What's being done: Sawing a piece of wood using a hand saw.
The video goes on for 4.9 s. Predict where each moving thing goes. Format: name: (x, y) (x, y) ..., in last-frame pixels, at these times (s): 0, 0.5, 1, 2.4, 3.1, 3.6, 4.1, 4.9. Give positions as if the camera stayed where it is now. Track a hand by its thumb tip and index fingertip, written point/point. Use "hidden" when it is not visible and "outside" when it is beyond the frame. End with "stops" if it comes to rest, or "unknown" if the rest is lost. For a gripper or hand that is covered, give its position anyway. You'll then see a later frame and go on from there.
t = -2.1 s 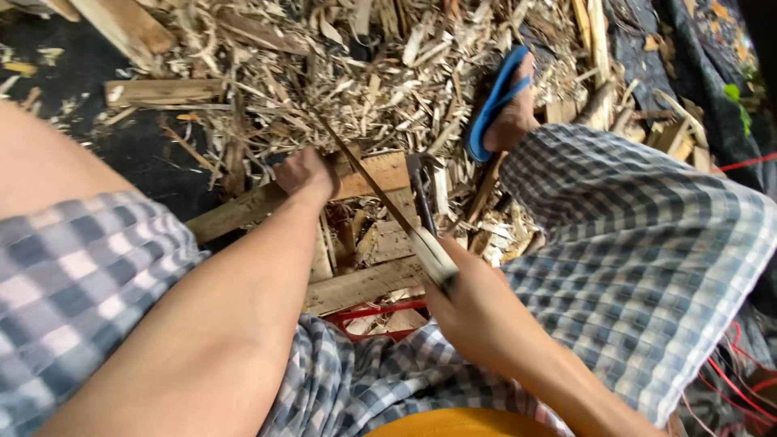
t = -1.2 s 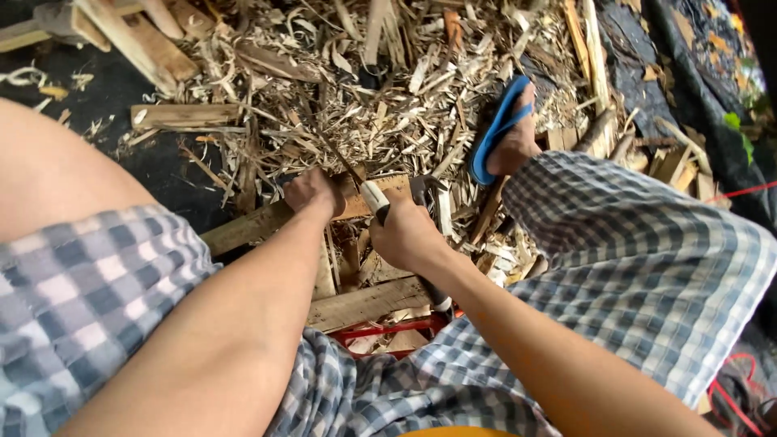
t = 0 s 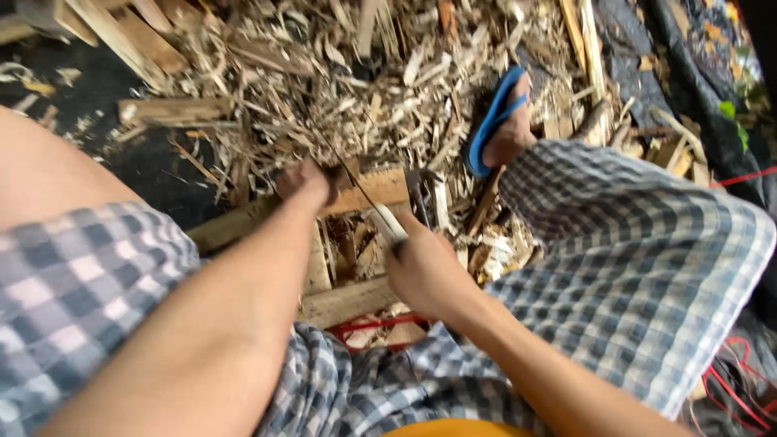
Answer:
hand saw with black and white handle: (378, 211) (379, 228) (407, 270) (366, 183) (387, 229) (371, 210) (365, 193) (402, 242)
long dark piece of wood: (260, 214) (258, 218) (253, 214) (275, 220) (251, 221) (251, 214) (255, 208) (260, 222)
left hand: (306, 169)/(315, 177) (308, 174)/(310, 187) (292, 170)/(303, 180) (325, 178)/(329, 187) (300, 174)/(306, 181) (291, 167)/(300, 177) (307, 162)/(312, 170) (302, 173)/(317, 181)
right hand: (392, 253)/(389, 233) (389, 279)/(389, 244) (422, 326)/(416, 283) (368, 224)/(368, 194) (397, 273)/(400, 228) (373, 262)/(373, 236) (380, 239)/(378, 197) (409, 288)/(404, 256)

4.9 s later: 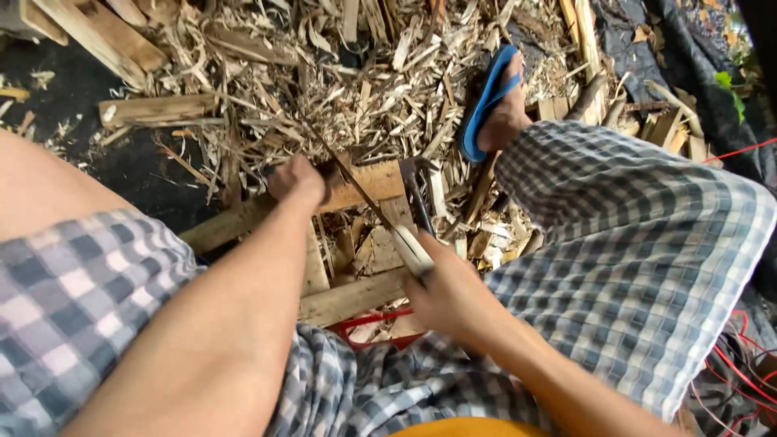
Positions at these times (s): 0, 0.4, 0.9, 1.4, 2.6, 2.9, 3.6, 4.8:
hand saw with black and white handle: (397, 232) (401, 243) (379, 211) (383, 214) (421, 265) (344, 159) (382, 200) (368, 172)
long dark piece of wood: (254, 212) (251, 214) (252, 217) (250, 208) (238, 220) (259, 208) (253, 209) (243, 209)
left hand: (296, 162)/(311, 171) (296, 163)/(309, 175) (299, 167)/(307, 177) (294, 163)/(305, 172) (285, 174)/(293, 183) (303, 159)/(315, 170) (295, 163)/(307, 174) (289, 162)/(297, 168)
right hand: (404, 279)/(399, 247) (412, 287)/(408, 247) (385, 252)/(384, 230) (395, 260)/(387, 224) (432, 313)/(423, 283) (360, 208)/(359, 188) (389, 251)/(388, 223) (378, 216)/(381, 219)

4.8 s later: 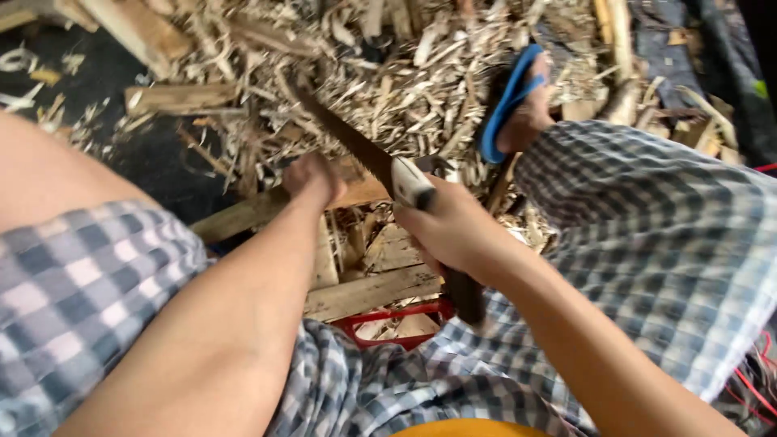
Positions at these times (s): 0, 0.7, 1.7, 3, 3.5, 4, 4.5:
hand saw with black and white handle: (396, 174) (477, 239) (440, 214) (436, 215) (447, 214) (430, 218) (424, 224)
long dark piece of wood: (267, 204) (265, 201) (254, 198) (251, 193) (240, 185) (245, 185) (263, 182)
left hand: (315, 160)/(322, 166) (312, 196)/(318, 155) (318, 194)/(311, 167) (333, 180)/(327, 162) (341, 175)/(329, 161) (346, 170)/(330, 172) (354, 188)/(325, 157)
right hand: (403, 218)/(406, 222) (474, 286)/(473, 280) (456, 268)/(445, 238) (445, 272)/(449, 228) (451, 275)/(453, 231) (438, 278)/(439, 256) (426, 281)/(427, 244)

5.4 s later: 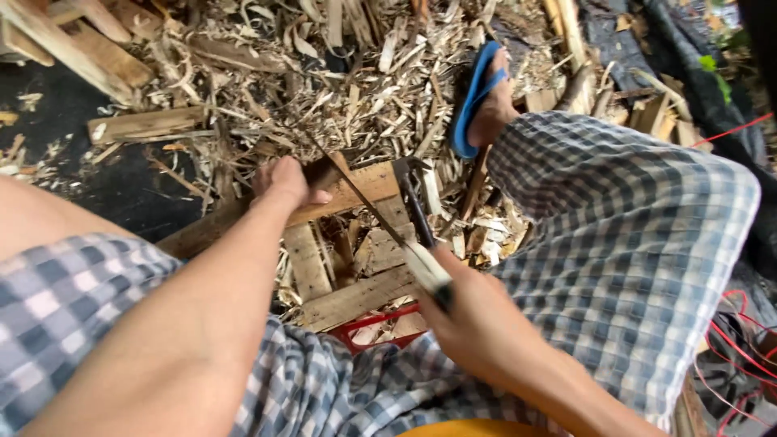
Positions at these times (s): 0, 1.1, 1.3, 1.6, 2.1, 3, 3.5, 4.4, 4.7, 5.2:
hand saw with black and white handle: (407, 248) (422, 260) (358, 200) (376, 225) (357, 179) (393, 240) (400, 255) (352, 168) (414, 254) (377, 216)
long dark piece of wood: (239, 210) (235, 212) (245, 221) (220, 218) (247, 204) (241, 223) (225, 224) (258, 212) (244, 215) (241, 217)
left hand: (298, 165)/(300, 187) (292, 178)/(294, 190) (287, 175)/(305, 187) (287, 197)/(270, 186) (301, 179)/(294, 173) (294, 190)/(292, 191) (296, 189)/(286, 194) (315, 194)/(310, 188) (315, 196)/(305, 200) (312, 206)/(297, 194)
right hand: (421, 299)/(419, 247) (432, 316)/(429, 274) (363, 244)/(368, 218) (392, 278)/(394, 228) (372, 220)/(370, 194) (400, 287)/(397, 254) (418, 303)/(413, 268) (369, 218)/(367, 190) (427, 315)/(419, 280) (401, 270)/(391, 254)

